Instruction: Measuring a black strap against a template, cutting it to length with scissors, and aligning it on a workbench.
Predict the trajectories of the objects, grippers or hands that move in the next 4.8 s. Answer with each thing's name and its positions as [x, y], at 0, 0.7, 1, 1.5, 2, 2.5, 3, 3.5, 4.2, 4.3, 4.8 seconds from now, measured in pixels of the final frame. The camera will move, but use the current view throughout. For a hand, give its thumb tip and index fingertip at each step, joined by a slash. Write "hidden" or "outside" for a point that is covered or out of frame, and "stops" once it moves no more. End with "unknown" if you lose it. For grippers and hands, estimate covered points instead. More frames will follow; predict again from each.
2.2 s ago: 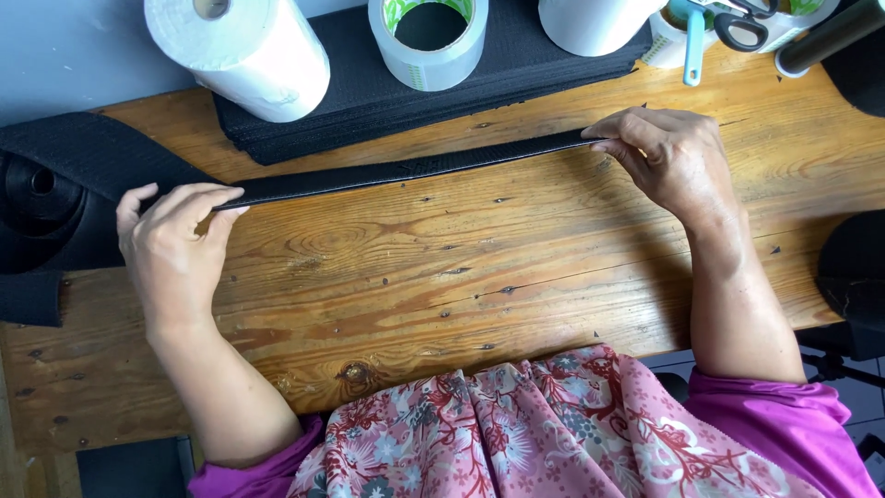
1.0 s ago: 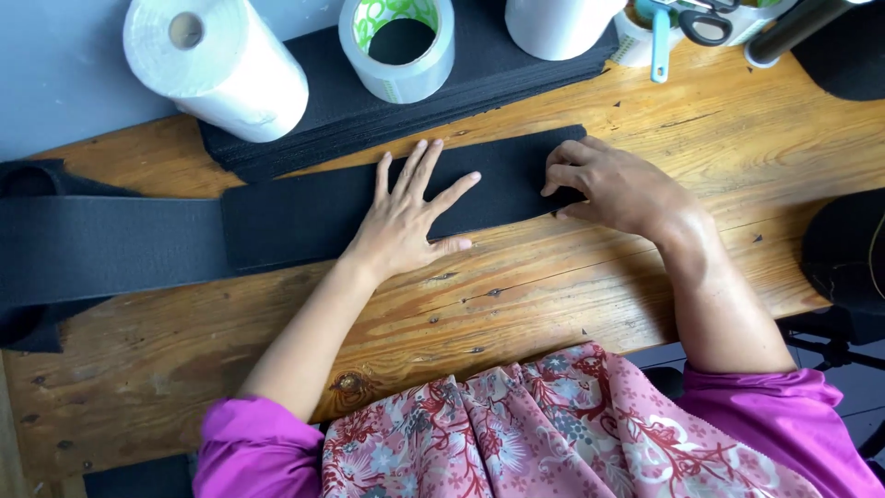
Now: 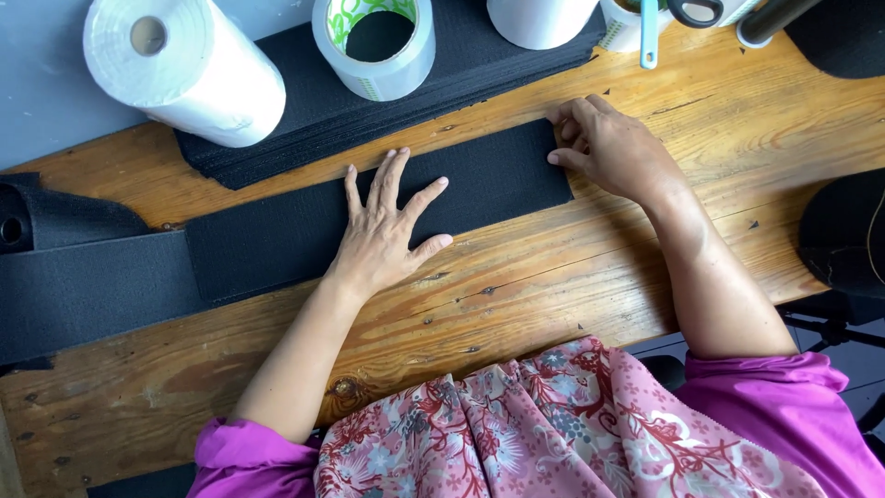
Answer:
left hand: [450, 238]/[444, 182] [450, 238]/[447, 181] [449, 238]/[446, 181] [441, 240]/[450, 183] [443, 239]/[450, 182] [468, 237]/[471, 186] [523, 229]/[540, 177] [528, 230]/[545, 177] [525, 231]/[543, 176] [528, 231]/[545, 175] [535, 229]/[553, 176]
right hand: [553, 160]/[557, 123] [542, 154]/[555, 126] [555, 139]/[553, 123] [549, 147]/[564, 123] [559, 121]/[563, 112] [553, 135]/[559, 116] [564, 132]/[562, 117] [558, 132]/[564, 114] [550, 134]/[559, 117] [550, 136]/[558, 121] [556, 131]/[560, 123]

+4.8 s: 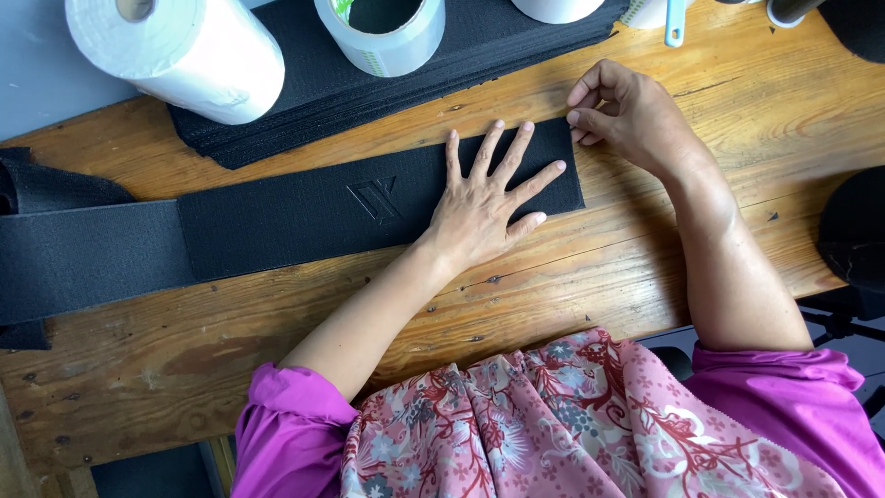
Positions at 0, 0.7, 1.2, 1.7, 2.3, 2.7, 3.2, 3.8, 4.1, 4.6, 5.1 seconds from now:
right hand: [569, 115]/[574, 107] [606, 205]/[604, 201] [606, 207]/[604, 204] [598, 202]/[594, 189] [584, 147]/[580, 132] [608, 136]/[598, 135] [610, 138]/[595, 137] [593, 148]/[579, 134] [588, 226]/[567, 150] [588, 215]/[565, 147] [586, 214]/[567, 141]

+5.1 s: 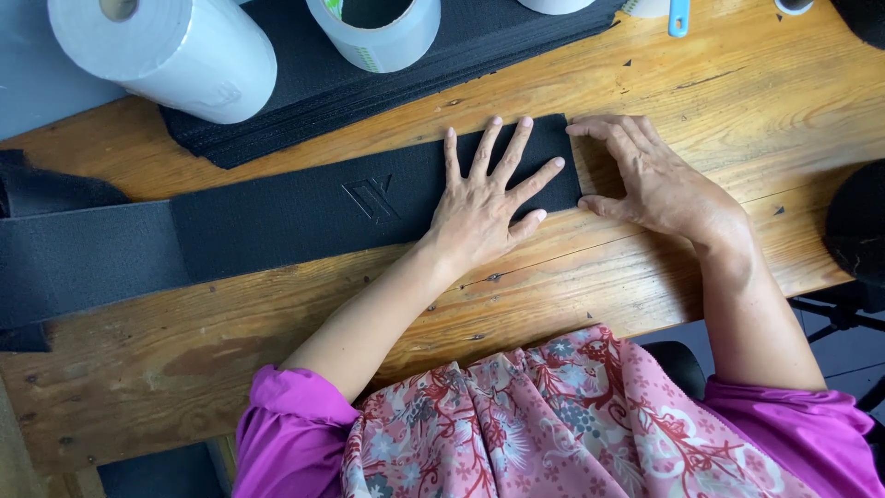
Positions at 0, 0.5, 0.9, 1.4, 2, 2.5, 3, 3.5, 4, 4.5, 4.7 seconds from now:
right hand: [587, 207]/[568, 132] [606, 162]/[598, 121] [609, 150]/[592, 138] [597, 175]/[591, 167] [604, 155]/[591, 150] [600, 150]/[585, 137] [586, 133]/[572, 110] [592, 131]/[577, 116] [586, 122]/[568, 114] [570, 113]/[565, 109] [575, 114]/[558, 109]

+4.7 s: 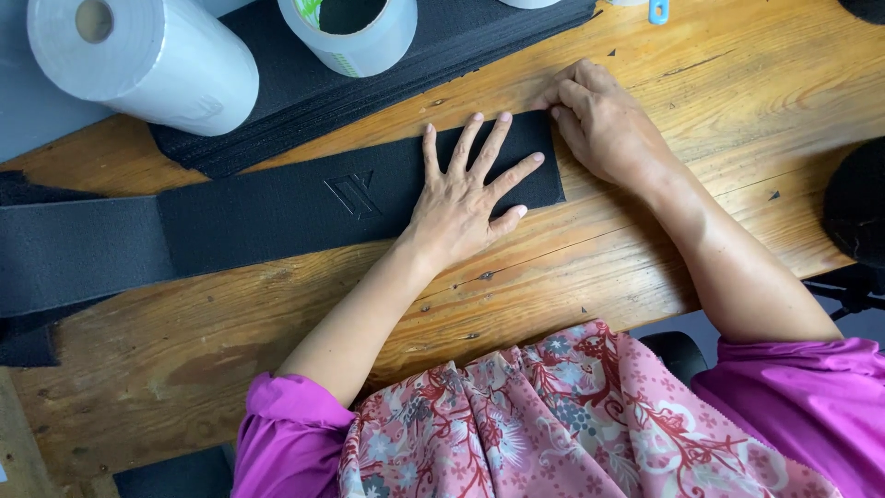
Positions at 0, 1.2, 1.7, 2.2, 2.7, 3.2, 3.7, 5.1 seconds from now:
right hand: [558, 106]/[541, 103] [564, 110]/[541, 87] [556, 102]/[548, 93] [548, 119]/[538, 102] [550, 119]/[543, 97] [548, 131]/[543, 103] [551, 133]/[542, 103] [569, 137]/[553, 105]

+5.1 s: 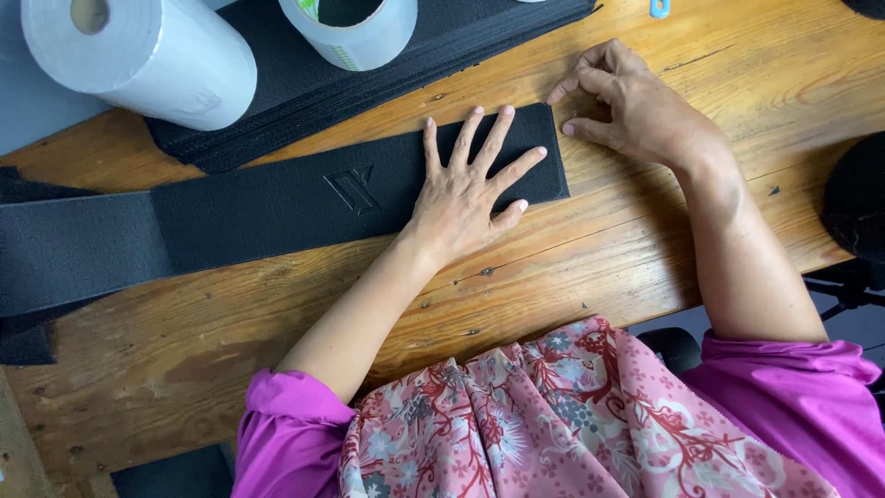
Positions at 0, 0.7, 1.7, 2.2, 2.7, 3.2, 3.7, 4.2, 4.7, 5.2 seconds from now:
right hand: [570, 132]/[554, 99] [575, 187]/[551, 99] [579, 184]/[558, 108] [582, 186]/[556, 112] [580, 190]/[552, 96] [578, 190]/[549, 98] [579, 190]/[548, 98] [577, 146]/[561, 109] [578, 141]/[561, 122] [576, 177]/[566, 124]

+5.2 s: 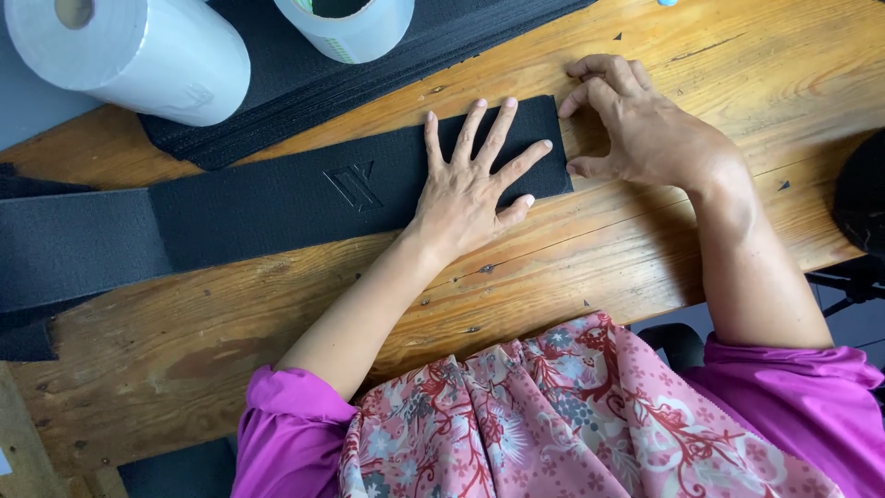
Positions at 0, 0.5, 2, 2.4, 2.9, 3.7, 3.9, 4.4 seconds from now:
right hand: [580, 171]/[570, 117] [583, 178]/[568, 113] [600, 112]/[590, 101] [592, 111]/[584, 100] [589, 114]/[581, 103] [578, 114]/[559, 96] [577, 116]/[562, 99] [578, 149]/[556, 131]

